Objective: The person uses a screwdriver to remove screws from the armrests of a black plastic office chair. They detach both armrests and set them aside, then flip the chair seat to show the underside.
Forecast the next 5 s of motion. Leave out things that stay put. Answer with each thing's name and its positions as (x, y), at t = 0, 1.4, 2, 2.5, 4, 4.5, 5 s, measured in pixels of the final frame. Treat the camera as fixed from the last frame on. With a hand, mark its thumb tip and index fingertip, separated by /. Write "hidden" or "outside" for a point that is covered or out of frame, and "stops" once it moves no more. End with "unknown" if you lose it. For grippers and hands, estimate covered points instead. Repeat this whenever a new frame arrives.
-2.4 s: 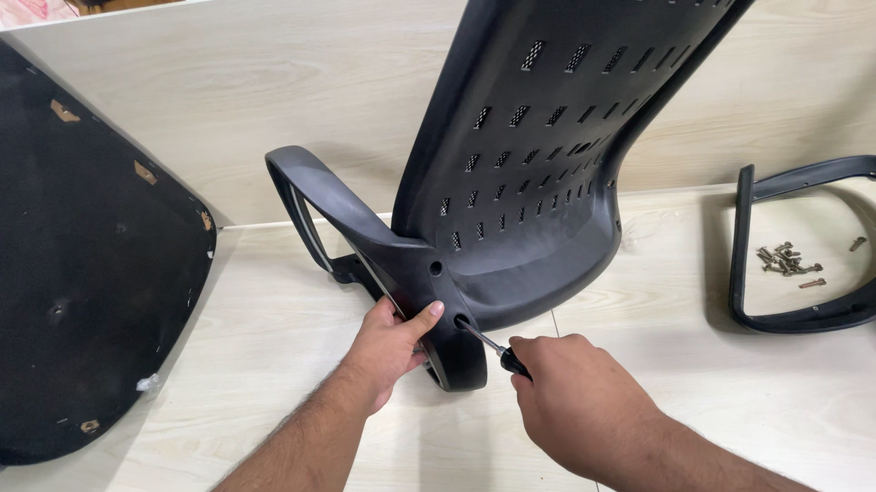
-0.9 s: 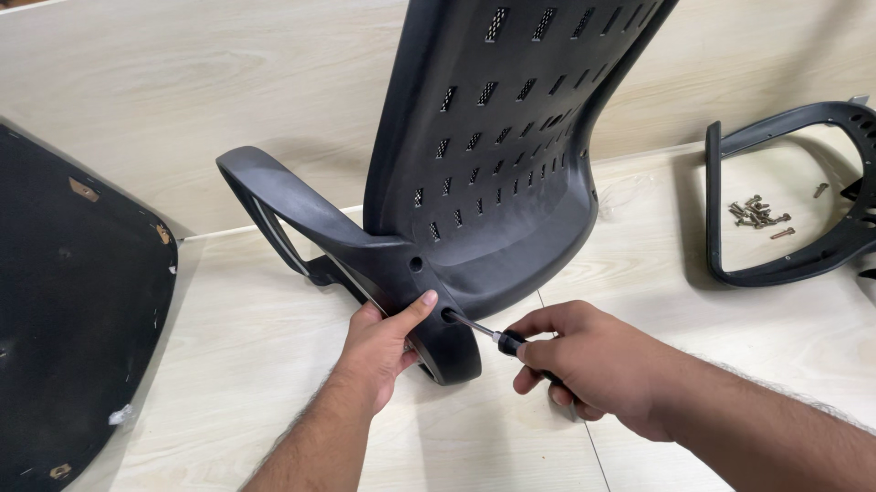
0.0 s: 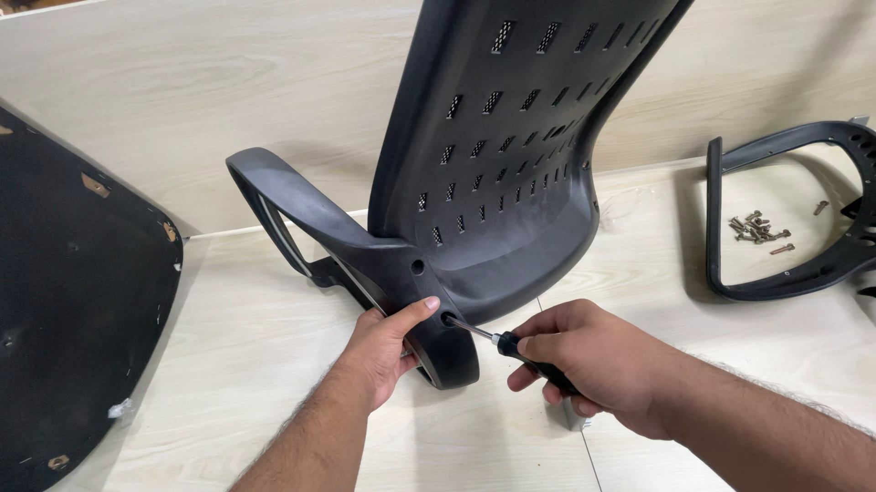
right hand: (528, 344)/(518, 350) (533, 375)/(516, 340) (528, 385)/(524, 362) (531, 373)/(520, 359) (543, 372)/(521, 343) (548, 334)/(536, 348) (535, 361)/(533, 344)

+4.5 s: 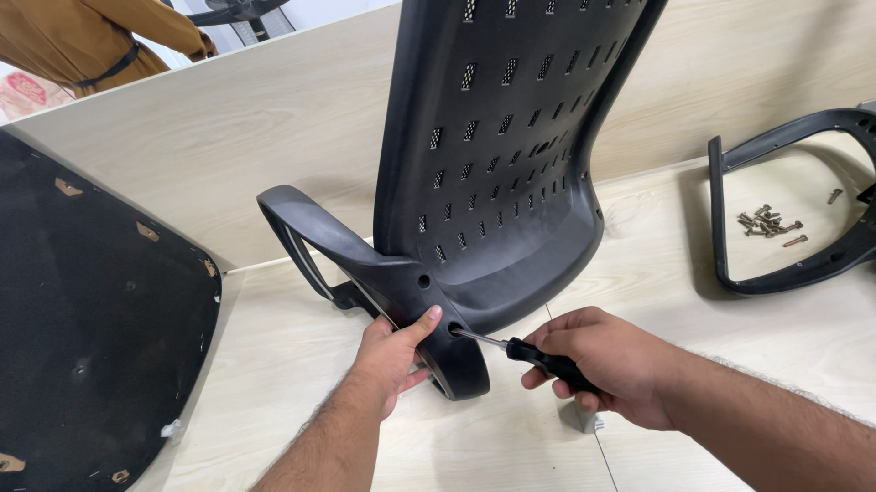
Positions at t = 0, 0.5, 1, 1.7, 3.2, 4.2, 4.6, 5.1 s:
right hand: (539, 341)/(530, 355) (528, 367)/(528, 352) (543, 346)/(536, 362) (536, 339)/(522, 346) (530, 360)/(524, 350) (522, 365)/(520, 380) (526, 361)/(523, 374) (527, 360)/(524, 373)

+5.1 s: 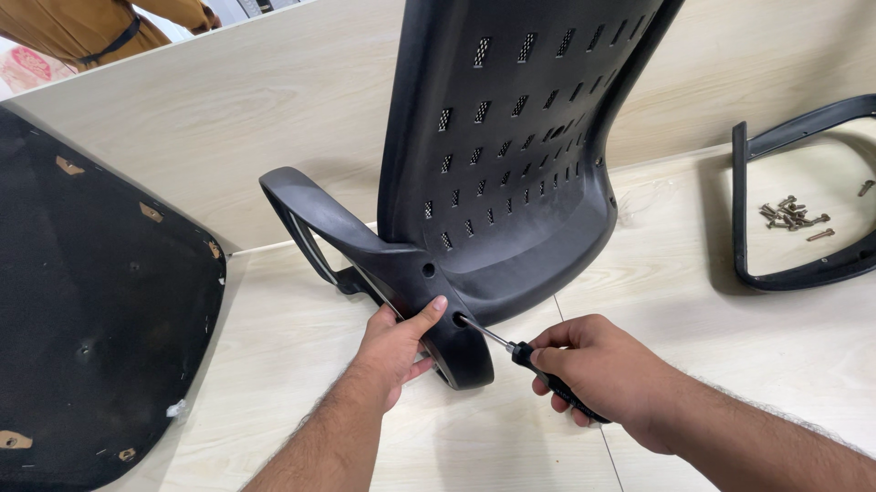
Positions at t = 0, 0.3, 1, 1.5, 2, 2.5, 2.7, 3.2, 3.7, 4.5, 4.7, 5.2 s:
right hand: (534, 355)/(530, 368) (533, 356)/(527, 369) (532, 357)/(526, 373) (525, 355)/(522, 366) (545, 331)/(543, 349) (540, 338)/(530, 345) (533, 340)/(525, 351) (548, 323)/(534, 352) (524, 371)/(527, 377) (533, 379)/(525, 344) (531, 343)/(519, 345) (515, 361)/(514, 344)

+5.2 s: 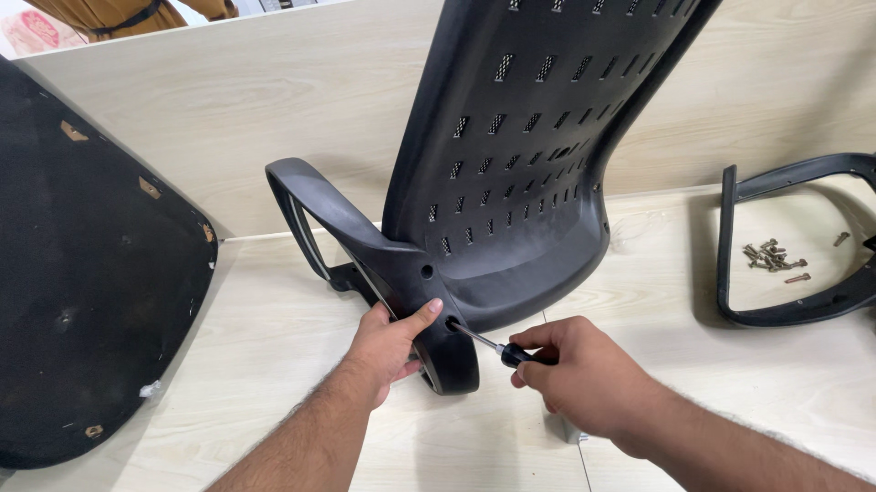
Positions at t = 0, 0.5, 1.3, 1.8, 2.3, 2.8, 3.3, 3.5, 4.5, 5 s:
right hand: (518, 371)/(515, 355) (557, 352)/(530, 352) (551, 349)/(530, 360) (520, 383)/(514, 357) (525, 370)/(516, 365) (524, 357)/(518, 361) (516, 359)/(511, 371) (520, 376)/(516, 360) (530, 346)/(511, 362) (519, 370)/(524, 358)

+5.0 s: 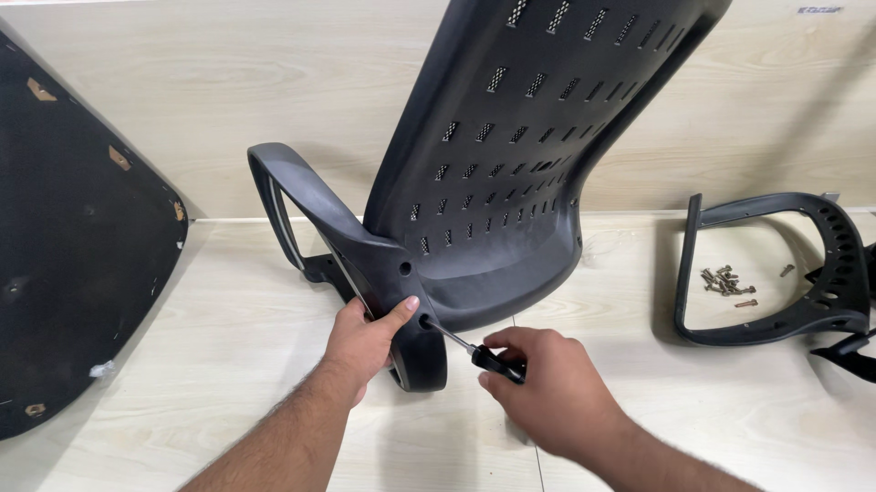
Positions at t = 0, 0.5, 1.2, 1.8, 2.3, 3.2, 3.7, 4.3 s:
right hand: (485, 376)/(491, 364) (488, 380)/(482, 354) (481, 375)/(478, 365) (485, 363)/(474, 362) (495, 358)/(480, 368) (505, 348)/(491, 373) (497, 382)/(496, 352) (490, 380)/(478, 349)

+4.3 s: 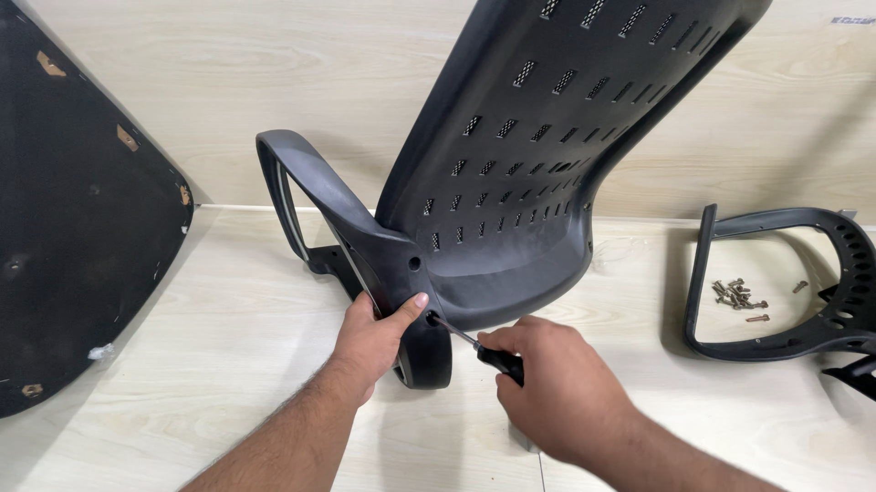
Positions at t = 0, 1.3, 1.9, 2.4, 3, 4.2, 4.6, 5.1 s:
black-handled screwdriver: (490, 354) (488, 354) (483, 370) (494, 359) (491, 364) (501, 361) (505, 369) (497, 363)
right hand: (503, 382)/(491, 349) (506, 352)/(493, 360) (490, 383)/(484, 363) (512, 363)/(500, 354) (499, 385)/(497, 350) (510, 366)/(509, 367) (509, 388)/(512, 375) (502, 363)/(494, 356)

